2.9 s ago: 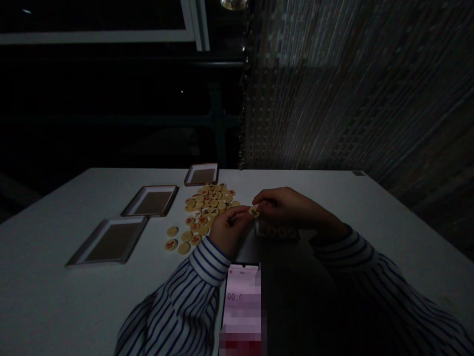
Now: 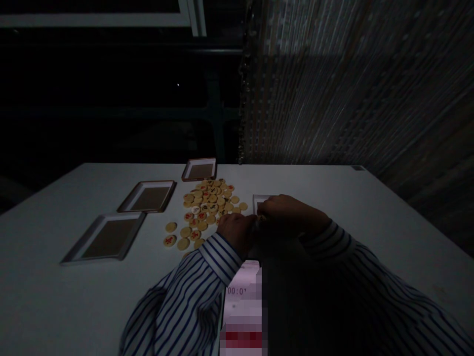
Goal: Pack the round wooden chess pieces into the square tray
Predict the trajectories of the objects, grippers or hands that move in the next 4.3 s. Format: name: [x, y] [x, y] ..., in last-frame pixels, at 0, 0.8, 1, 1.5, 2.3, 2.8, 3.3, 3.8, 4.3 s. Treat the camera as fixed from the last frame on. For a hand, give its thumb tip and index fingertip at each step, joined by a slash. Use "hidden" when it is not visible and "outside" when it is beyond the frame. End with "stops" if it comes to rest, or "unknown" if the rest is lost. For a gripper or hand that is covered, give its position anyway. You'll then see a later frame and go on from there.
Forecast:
left hand: [254, 230]/[256, 221] [256, 226]/[257, 220] [256, 226]/[256, 222] [256, 227]/[257, 221] [256, 227]/[254, 225] [244, 215]/[244, 208] [226, 199]/[226, 195] [237, 227]/[233, 216] [240, 235]/[237, 224]
right hand: [261, 223]/[262, 218] [262, 224]/[262, 220] [262, 224]/[263, 221] [261, 225]/[262, 222] [261, 225]/[262, 223] [266, 211]/[267, 213] [264, 193]/[259, 191] [256, 201]/[253, 199] [252, 208]/[248, 205]

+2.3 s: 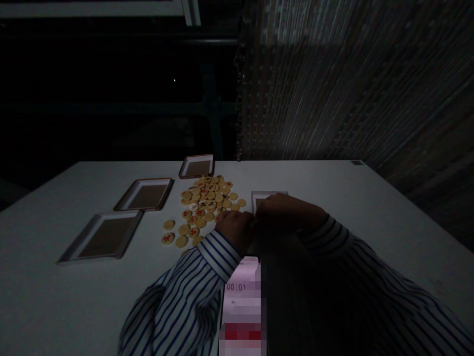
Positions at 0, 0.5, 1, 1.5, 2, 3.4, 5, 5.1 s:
left hand: [254, 223]/[252, 222] [243, 212]/[243, 205] [224, 196]/[224, 192] [236, 224]/[232, 213] [238, 231]/[235, 221] [230, 213]/[228, 203] [231, 208]/[232, 208] [230, 208]/[231, 208]
right hand: [260, 221]/[261, 219] [265, 207]/[265, 209] [262, 189]/[257, 188] [254, 197]/[251, 195] [250, 204]/[247, 202] [250, 203]/[247, 201] [236, 208]/[231, 202] [235, 211]/[229, 202]

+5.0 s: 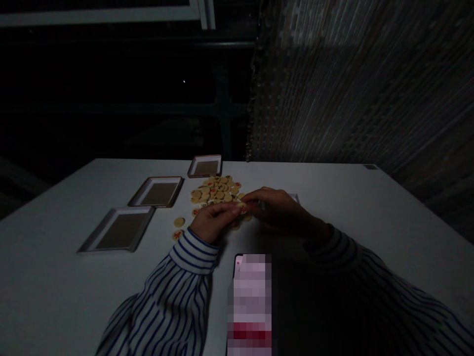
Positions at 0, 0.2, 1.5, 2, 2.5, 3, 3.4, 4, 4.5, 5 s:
round wooden chess piece with red character: [241, 207] [242, 208] hidden [234, 238] stops
round wooden chess piece with dark character: hidden hidden hidden hidden hidden hidden [243, 208] [236, 205] stops
left hand: [242, 209]/[242, 209] [241, 208]/[241, 209] [202, 190]/[203, 190] [208, 197]/[210, 194] [207, 201]/[209, 196] [210, 202]/[213, 198] [218, 206]/[222, 200] [232, 211]/[233, 204] [232, 211]/[233, 206] [231, 207]/[229, 202]

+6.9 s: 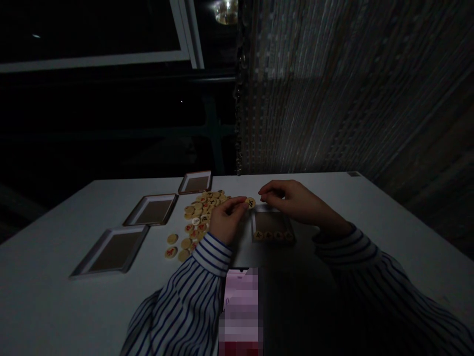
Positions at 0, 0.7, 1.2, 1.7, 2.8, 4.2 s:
round wooden chess piece with dark character: [250, 203] [255, 214] [256, 214] [257, 216] [252, 211] [255, 215]
left hand: [248, 204]/[246, 200] [255, 216]/[254, 212] [255, 215]/[253, 212] [254, 216]/[251, 212] [250, 214]/[244, 214] [252, 215]/[247, 214]
right hand: [264, 197]/[259, 197] [262, 213]/[257, 212] [261, 211]/[255, 212] [260, 211]/[252, 214] stops

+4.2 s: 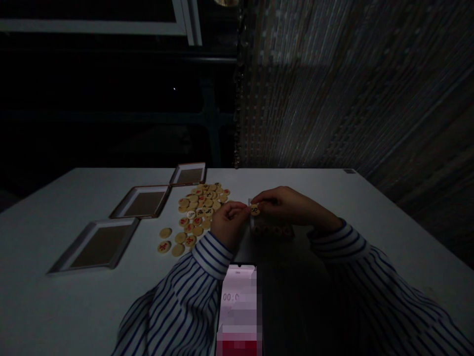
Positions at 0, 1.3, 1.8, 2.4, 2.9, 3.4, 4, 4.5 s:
round wooden chess piece with dark character: [255, 210] [254, 208] [251, 206] [252, 207] [258, 208] [256, 215] [254, 218] [254, 221]
left hand: [252, 209]/[246, 209] [253, 208]/[251, 207] [250, 207]/[247, 207] [249, 207]/[247, 208] [253, 225]/[250, 215] [255, 230]/[250, 236] stops
right hand: [261, 207]/[251, 207] [261, 205]/[253, 205] [258, 205]/[249, 201] [253, 212]/[248, 203] [259, 210]/[255, 206] [259, 218]/[260, 217] [258, 221]/[260, 220] [258, 222]/[259, 222]

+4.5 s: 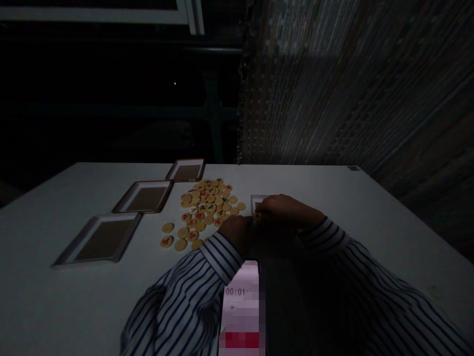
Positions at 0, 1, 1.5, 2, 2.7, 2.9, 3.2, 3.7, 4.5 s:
left hand: [257, 226]/[254, 229] [258, 226]/[254, 226] [233, 196]/[230, 193] [233, 191]/[232, 186] [230, 195]/[231, 194] [220, 188]/[220, 186] [205, 189]/[206, 185] [203, 189]/[204, 183] [197, 212]/[195, 203]
right hand: [261, 218]/[262, 218] [264, 215]/[263, 215] [265, 196]/[261, 194] [267, 190]/[264, 188] [258, 189]/[255, 187] [260, 190]/[256, 188] [256, 193]/[253, 191] [251, 194]/[246, 191] [220, 206]/[219, 207]

